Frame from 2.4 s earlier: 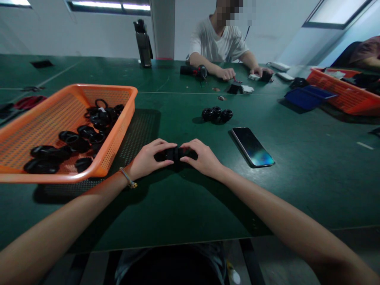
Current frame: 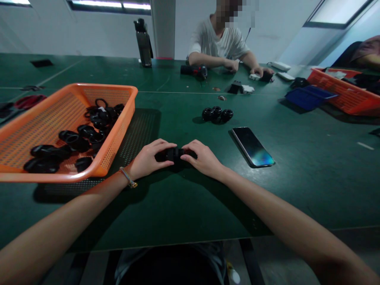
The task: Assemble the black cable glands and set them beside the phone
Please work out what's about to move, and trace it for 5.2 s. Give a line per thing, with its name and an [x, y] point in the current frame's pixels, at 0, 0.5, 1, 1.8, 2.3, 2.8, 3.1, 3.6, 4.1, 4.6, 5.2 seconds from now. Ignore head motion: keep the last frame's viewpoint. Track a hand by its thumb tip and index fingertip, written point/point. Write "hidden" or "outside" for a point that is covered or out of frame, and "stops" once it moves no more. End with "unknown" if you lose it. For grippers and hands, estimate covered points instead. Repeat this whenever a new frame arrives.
right hand: [180, 157]/[180, 155] [180, 156]/[180, 156] [183, 159]/[178, 149] [182, 158]/[179, 151] [181, 158]/[179, 151] [181, 157]/[179, 152] [180, 157]/[179, 153] [180, 157]/[180, 153] [181, 156]/[180, 155] [178, 165]/[175, 150] [177, 164]/[177, 150]

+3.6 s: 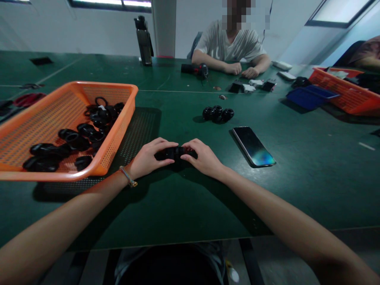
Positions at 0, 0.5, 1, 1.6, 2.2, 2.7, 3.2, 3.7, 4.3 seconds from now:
right hand: [180, 157]/[180, 152] [181, 156]/[180, 154] [178, 164]/[175, 150] stops

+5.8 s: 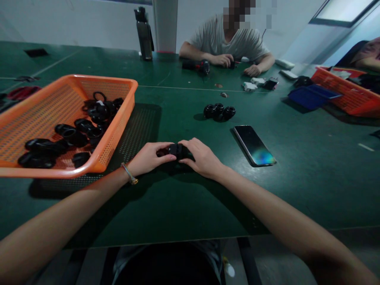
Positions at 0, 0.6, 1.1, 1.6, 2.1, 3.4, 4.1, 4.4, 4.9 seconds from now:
left hand: [177, 157]/[177, 150] [177, 160]/[176, 150] [178, 160]/[175, 148] [178, 158]/[177, 152] [179, 158]/[178, 150] [178, 156]/[173, 158] [177, 157]/[175, 152] [181, 156]/[177, 155] [167, 142]/[174, 159]
right hand: [178, 159]/[176, 148] [178, 160]/[176, 150] [178, 158]/[176, 148] [177, 161]/[175, 146] [177, 161]/[176, 148] [180, 157]/[177, 146] [179, 155]/[177, 146] [187, 140]/[183, 148] [184, 147]/[178, 152]

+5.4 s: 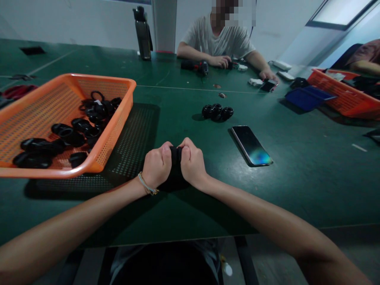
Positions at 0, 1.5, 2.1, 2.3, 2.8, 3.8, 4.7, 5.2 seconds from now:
left hand: [168, 145]/[174, 154] [174, 161]/[173, 150] [174, 156]/[174, 152] [175, 155]/[174, 151] [175, 158]/[174, 148] [175, 155]/[175, 149] [174, 153]/[175, 147] [175, 157]/[175, 147]
right hand: [185, 146]/[182, 153] [176, 157]/[174, 150] [176, 158]/[172, 145] [176, 156]/[173, 146] [176, 154]/[175, 149] [177, 153]/[175, 145] stops

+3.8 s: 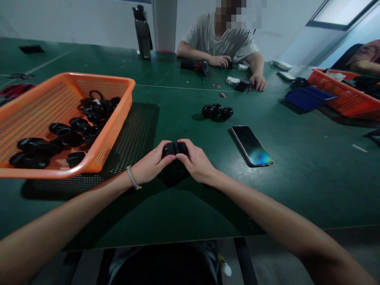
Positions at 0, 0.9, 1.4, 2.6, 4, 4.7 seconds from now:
left hand: [174, 155]/[174, 149] [173, 153]/[174, 147] [174, 158]/[174, 148] [176, 158]/[175, 157] [175, 158]/[176, 152] [175, 156]/[175, 149]

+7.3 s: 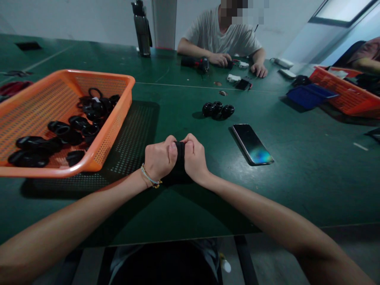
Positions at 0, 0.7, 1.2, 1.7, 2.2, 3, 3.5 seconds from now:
black cable gland: [180, 151] [180, 151] [180, 151] [181, 151] [181, 138] [209, 120] [216, 123]
left hand: [175, 143]/[176, 148] [173, 136]/[182, 153] [176, 143]/[177, 149] [178, 143]/[176, 149] [180, 145]/[181, 131] [178, 146]/[184, 132] [180, 149]/[185, 138]
right hand: [188, 141]/[185, 149] [187, 145]/[183, 150] [189, 142]/[186, 150] [188, 141]/[185, 150] [181, 140]/[178, 131] [206, 122]/[212, 117] [213, 124]/[213, 121]

